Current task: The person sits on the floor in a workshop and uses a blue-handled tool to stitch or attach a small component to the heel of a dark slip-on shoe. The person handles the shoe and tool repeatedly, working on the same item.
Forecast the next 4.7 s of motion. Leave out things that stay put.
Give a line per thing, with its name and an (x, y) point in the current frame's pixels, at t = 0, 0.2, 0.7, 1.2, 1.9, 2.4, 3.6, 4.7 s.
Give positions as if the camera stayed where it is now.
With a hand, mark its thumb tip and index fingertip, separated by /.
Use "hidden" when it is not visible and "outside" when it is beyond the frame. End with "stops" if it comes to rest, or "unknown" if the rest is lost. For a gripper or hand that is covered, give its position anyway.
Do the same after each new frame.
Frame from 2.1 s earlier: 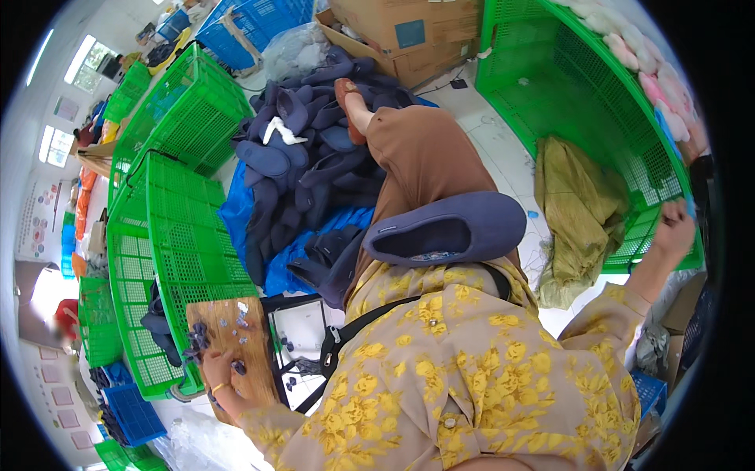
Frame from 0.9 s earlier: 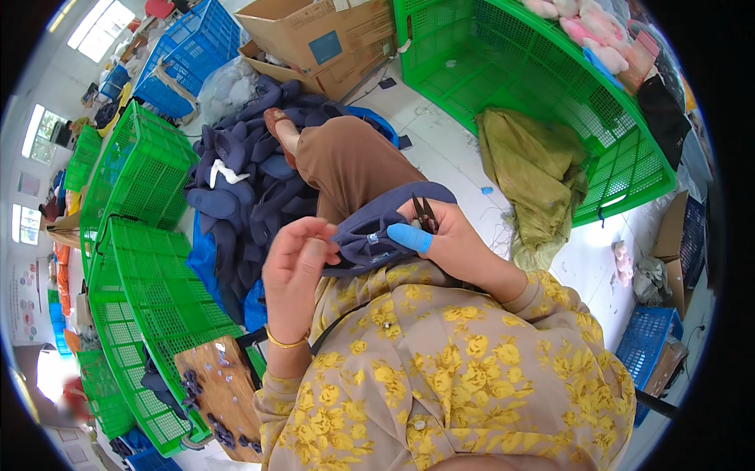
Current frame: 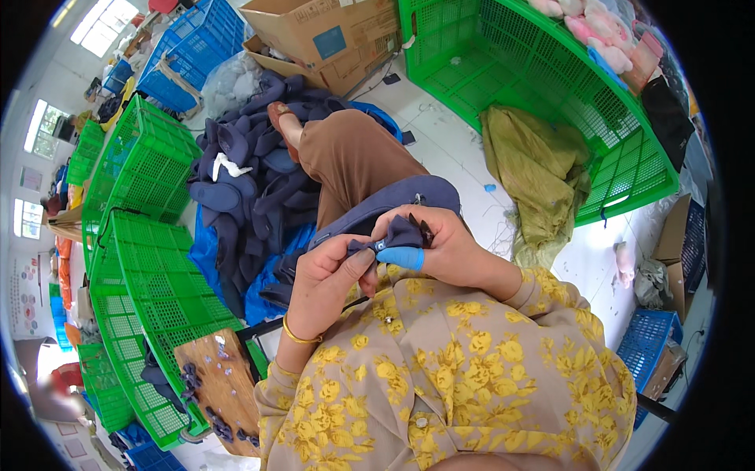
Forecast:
small navy fabric bow: (387, 241) (393, 248) (393, 251) (388, 254) (387, 260) (369, 261) (341, 251) (364, 259)
black thread snips: (419, 224) (418, 224) hidden hidden (409, 216) (440, 249) (421, 228) (416, 221)
left hand: (366, 254)/(377, 248) (364, 254)/(380, 257) (366, 249)/(380, 254) (362, 247)/(373, 256) (368, 260)/(373, 257) (366, 273)/(357, 246) (341, 259)/(333, 251) (354, 270)/(346, 250)
right hand: (384, 259)/(380, 241) (388, 268)/(385, 248) (390, 271)/(389, 251) (387, 272)/(386, 255) (384, 284)/(386, 263) (409, 263)/(393, 261) (388, 256)/(386, 248) (389, 270)/(383, 253)

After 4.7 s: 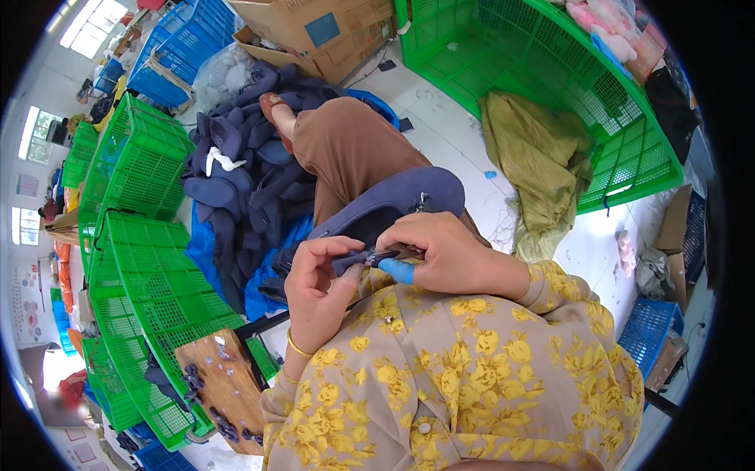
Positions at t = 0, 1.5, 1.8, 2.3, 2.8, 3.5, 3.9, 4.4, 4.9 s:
small navy fabric bow: (366, 258) (386, 302) (388, 303) (390, 301) (392, 302) (397, 291) (387, 289) (361, 253) (372, 262)
black thread snips: (420, 215) (435, 256) (434, 255) (436, 253) (433, 260) (433, 251) (410, 255) (417, 215) (405, 216)
left hand: (356, 268)/(347, 248) (372, 303)/(375, 292) (376, 303)/(380, 290) (378, 299)/(382, 288) (381, 300)/(382, 290) (385, 290)/(390, 280) (380, 286)/(382, 275) (363, 245)/(363, 235) (374, 254)/(376, 239)
right hand: (392, 267)/(386, 249) (441, 294)/(400, 290) (441, 293)/(404, 291) (447, 283)/(405, 284) (440, 292)/(402, 289) (429, 282)/(402, 270) (416, 289)/(396, 276) (393, 252)/(374, 242) (374, 260)/(360, 240)

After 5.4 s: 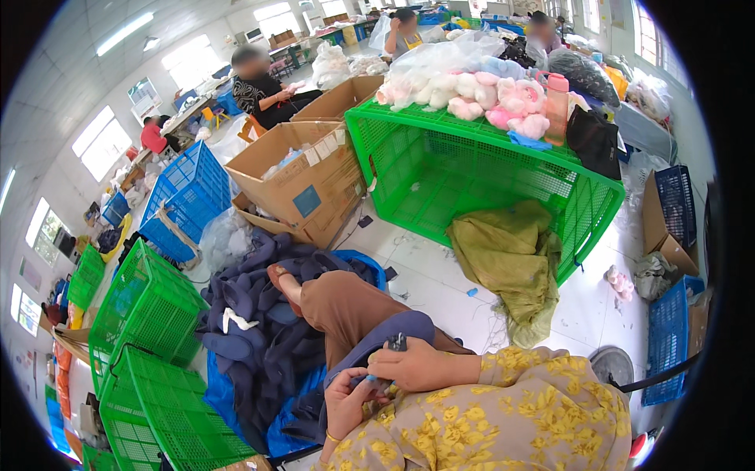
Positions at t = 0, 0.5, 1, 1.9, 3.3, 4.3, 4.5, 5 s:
navy slip-on shoe: (380, 337) (380, 337) (380, 337) (377, 345) (365, 340) (374, 332) stops
small navy fabric bow: (368, 386) (369, 375) (380, 373) (404, 343) (388, 348) (381, 349) stops
black thread snips: (396, 351) (444, 303) (613, 221) (434, 334) (400, 335) (426, 332) (426, 331) (419, 330)
left hand: (368, 380)/(370, 372) (365, 375)/(366, 368) (373, 374)/(373, 369) (399, 356)/(402, 344) (380, 337)/(382, 342) (376, 351)/(379, 340) stops
right hand: (390, 375)/(371, 374) (426, 315)/(418, 322) (615, 207)/(609, 198) (416, 342)/(413, 338) (398, 342)/(395, 332) (406, 354)/(396, 348) (406, 356)/(397, 350) (403, 354)/(392, 346)

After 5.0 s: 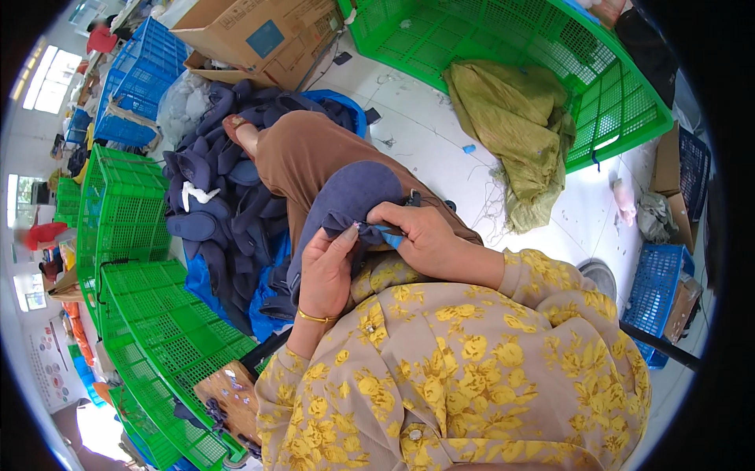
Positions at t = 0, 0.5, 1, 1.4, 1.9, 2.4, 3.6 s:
black thread snips: (412, 203) (413, 203) (401, 195) (420, 133) (651, 91) (413, 217) (394, 221)
left hand: (350, 229)/(355, 211) (352, 232)/(357, 214) (361, 239)/(366, 225) (355, 232)/(361, 221) (361, 233)/(367, 219) (359, 238)/(365, 219) (365, 238)/(367, 228)
right hand: (387, 234)/(372, 223) (385, 232)/(377, 214) (379, 227)/(361, 213) (393, 128)/(383, 129) (655, 71)/(646, 62) (413, 236)/(380, 225) (405, 248)/(394, 234)

